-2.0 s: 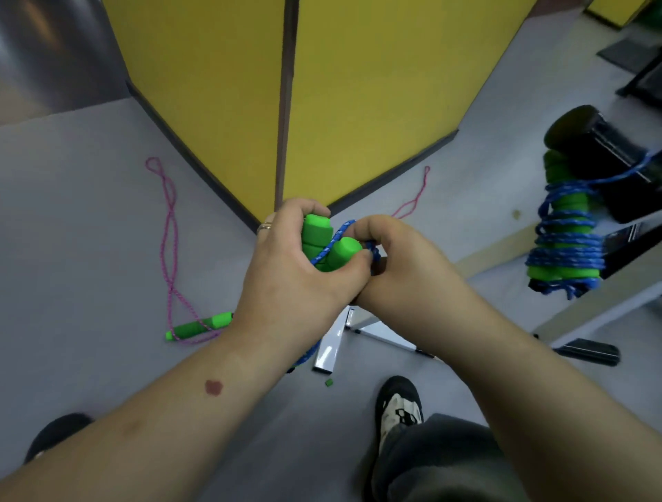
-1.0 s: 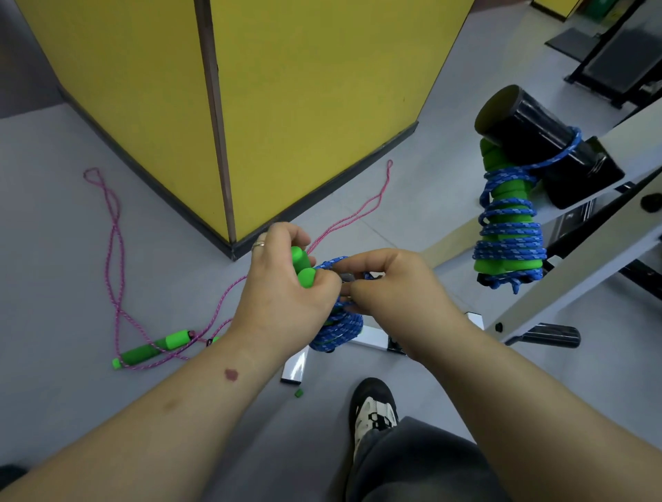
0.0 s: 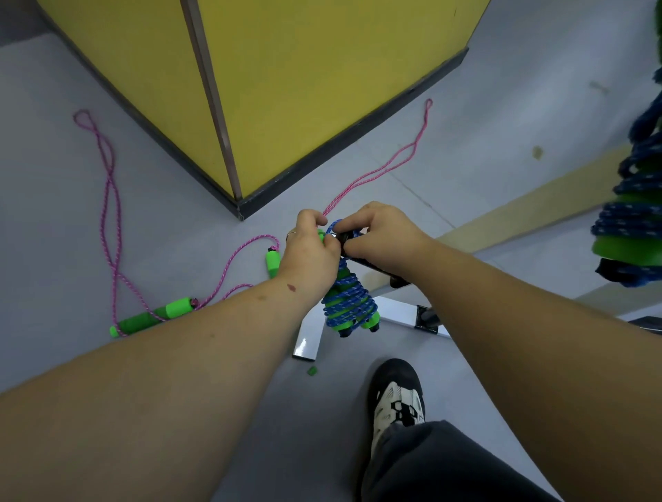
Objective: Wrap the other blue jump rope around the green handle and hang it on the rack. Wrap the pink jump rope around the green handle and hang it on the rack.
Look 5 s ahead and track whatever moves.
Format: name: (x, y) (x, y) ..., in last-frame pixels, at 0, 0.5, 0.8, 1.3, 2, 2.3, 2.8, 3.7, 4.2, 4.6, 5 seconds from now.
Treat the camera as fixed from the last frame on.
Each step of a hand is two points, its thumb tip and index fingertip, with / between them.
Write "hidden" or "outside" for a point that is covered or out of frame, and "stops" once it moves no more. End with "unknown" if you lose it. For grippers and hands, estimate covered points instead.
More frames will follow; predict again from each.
blue jump rope with green handles: (348, 293) (349, 295) (339, 293) (369, 292) (387, 294) (387, 295) (389, 301) stops
pink jump rope with green handles: (222, 282) (222, 282) (222, 282) (222, 282) (222, 282) (222, 282) (222, 282) (217, 323) (227, 320) (159, 324) outside
left hand: (328, 232)/(328, 220) (326, 235)/(335, 230) (335, 236)/(334, 225) (333, 260)/(346, 242) (355, 281)/(356, 259) (312, 275)/(314, 250) (105, 342)/(139, 278) (171, 334)/(189, 298) (187, 335)/(203, 303) (156, 289)/(157, 256) outside
right hand: (349, 243)/(333, 230) (344, 245)/(336, 223) (346, 236)/(338, 221) (361, 245)/(351, 227) (401, 257)/(399, 245) (385, 272)/(388, 256) (293, 340)/(288, 254) (242, 333)/(240, 323) (240, 347)/(238, 338) (186, 325)/(162, 321) outside

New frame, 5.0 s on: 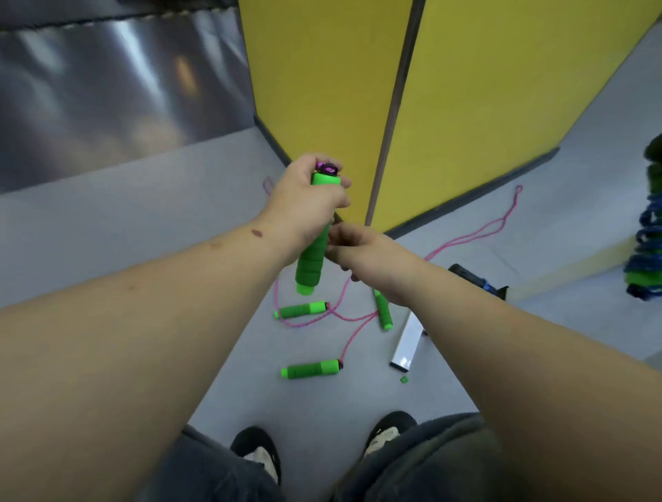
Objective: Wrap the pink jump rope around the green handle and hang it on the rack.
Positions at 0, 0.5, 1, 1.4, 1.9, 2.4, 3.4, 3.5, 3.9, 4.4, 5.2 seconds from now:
pink jump rope with green handles: (316, 234) (272, 193) (333, 237) (313, 250) (335, 283) (332, 287) (349, 295) (347, 281) (331, 283) (321, 266) (332, 280)
left hand: (345, 204)/(345, 176) (306, 110)/(334, 75) (365, 228)/(372, 193) (324, 226)/(323, 222) (358, 240)/(366, 199) (364, 238)/(358, 203) (390, 252)/(369, 193) (379, 234)/(356, 182) (366, 234)/(345, 184) (343, 210)/(315, 173) (368, 226)/(346, 183)
right hand: (326, 251)/(321, 247) (299, 178)/(338, 140) (365, 230)/(364, 250) (383, 227)/(369, 234) (381, 226)/(378, 221) (387, 224)/(385, 195) (386, 214)/(385, 210) (378, 217)/(371, 221) (378, 221)/(370, 223) (361, 245)/(348, 252) (379, 218)/(364, 219)

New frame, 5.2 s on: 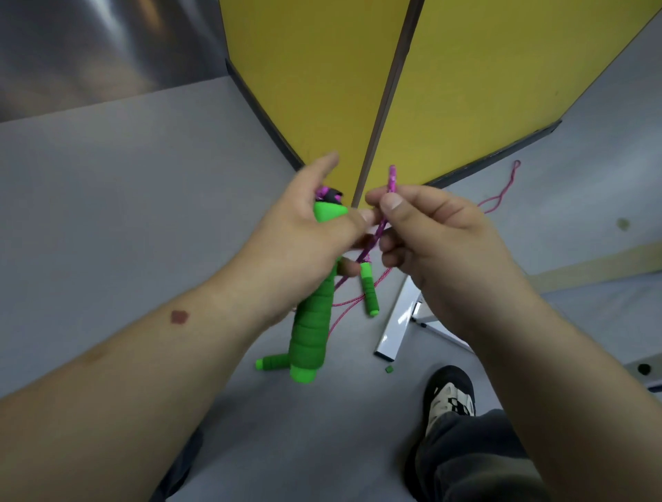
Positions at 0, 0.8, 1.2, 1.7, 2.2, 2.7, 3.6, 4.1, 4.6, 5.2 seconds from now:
pink jump rope with green handles: (318, 290) (332, 285) (331, 305) (326, 303) (308, 272) (312, 267) (316, 294) (306, 278) (320, 277) (326, 291)
left hand: (370, 216)/(339, 151) (374, 216)/(363, 152) (385, 245)/(382, 173) (382, 247)/(367, 173) (348, 199)/(322, 151) (348, 189)/(316, 142) (378, 227)/(360, 166) (355, 206)/(327, 154) (360, 200)/(342, 157) (386, 224)/(365, 168)
right hand: (386, 205)/(365, 205) (381, 206)/(360, 229) (395, 200)/(375, 198) (391, 202)/(371, 196) (371, 219)/(353, 224) (351, 250)/(336, 258) (387, 202)/(365, 199) (376, 212)/(356, 217) (368, 213)/(348, 223) (378, 199)/(356, 217)

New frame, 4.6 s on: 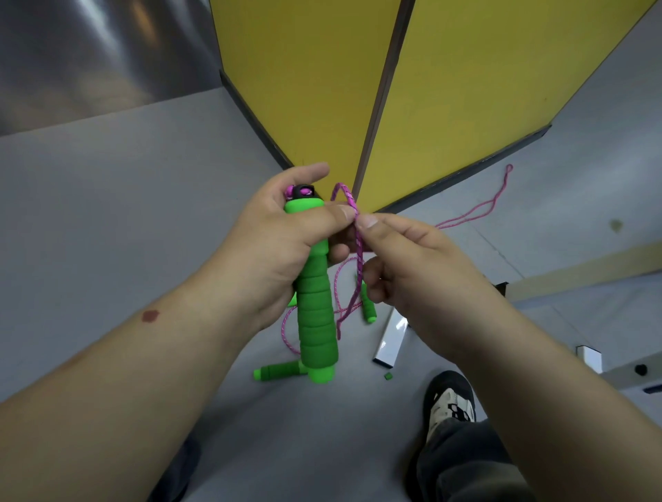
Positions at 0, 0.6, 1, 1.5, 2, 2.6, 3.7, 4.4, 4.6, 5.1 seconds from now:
pink jump rope with green handles: (313, 288) (320, 302) (312, 314) (302, 306) (319, 301) (307, 296) (307, 282) (316, 306) (304, 272) (314, 289)
left hand: (351, 211)/(333, 169) (377, 234)/(356, 179) (374, 255)/(366, 192) (363, 241)/(339, 181) (377, 233)/(359, 177) (352, 219)/(346, 175) (349, 205)/(327, 160) (378, 243)/(374, 190) (341, 192)/(322, 155) (359, 217)/(345, 170)
right hand: (359, 223)/(339, 234) (369, 209)/(348, 228) (374, 215)/(355, 213) (373, 219)/(350, 215) (372, 212)/(352, 219) (364, 222)/(349, 233) (350, 236)/(332, 259) (381, 211)/(369, 202) (352, 237)/(331, 250) (366, 218)/(346, 230)

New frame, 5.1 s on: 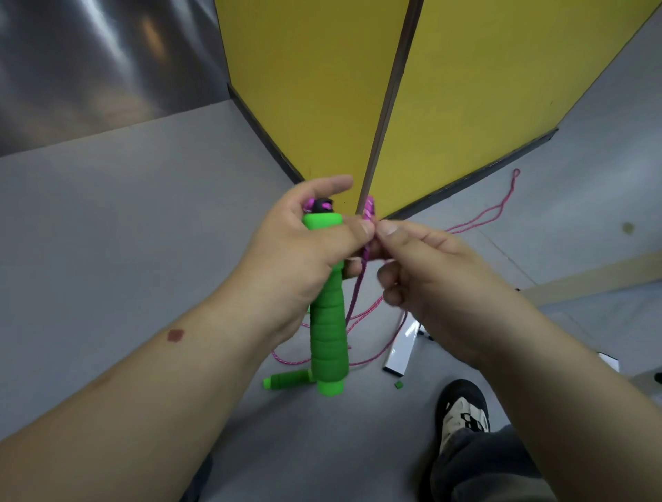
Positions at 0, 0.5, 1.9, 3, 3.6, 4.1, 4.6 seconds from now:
pink jump rope with green handles: (327, 300) (330, 314) (352, 312) (334, 354) (357, 302) (366, 287) (379, 283)
left hand: (370, 228)/(355, 182) (385, 247)/(371, 185) (422, 287)/(379, 183) (398, 332)/(369, 180) (410, 340)/(380, 177) (368, 311)/(368, 264) (418, 311)/(386, 241)
right hand: (377, 230)/(358, 241) (397, 219)/(376, 220) (427, 194)/(404, 184) (357, 255)/(352, 268) (390, 213)/(389, 239) (402, 212)/(392, 206) (423, 204)/(418, 248)

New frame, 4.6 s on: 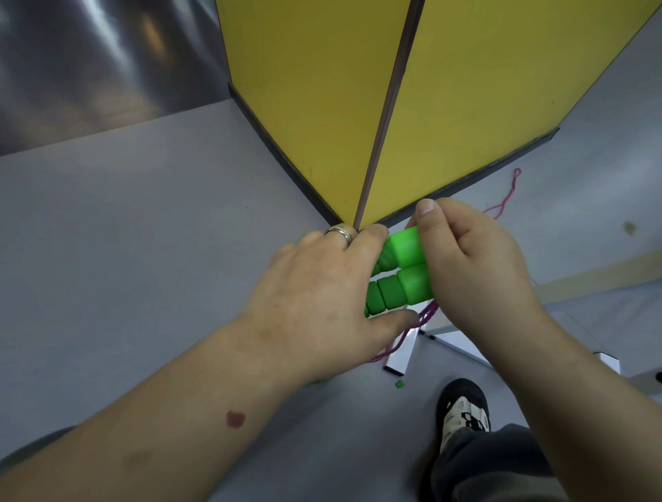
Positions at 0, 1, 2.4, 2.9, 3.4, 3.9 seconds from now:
pink jump rope with green handles: (381, 282) (330, 245) (328, 243) (367, 294) (391, 289) (398, 253)
left hand: (420, 309)/(388, 239) (375, 206)/(349, 254) (349, 272)/(319, 242) (367, 331)/(370, 259) (358, 328)/(371, 276) (401, 292)/(384, 236)
right hand: (425, 202)/(420, 246) (366, 259)/(379, 286) (373, 246)/(364, 269) (377, 252)/(384, 256) (399, 232)/(393, 250) (405, 258)/(402, 254)

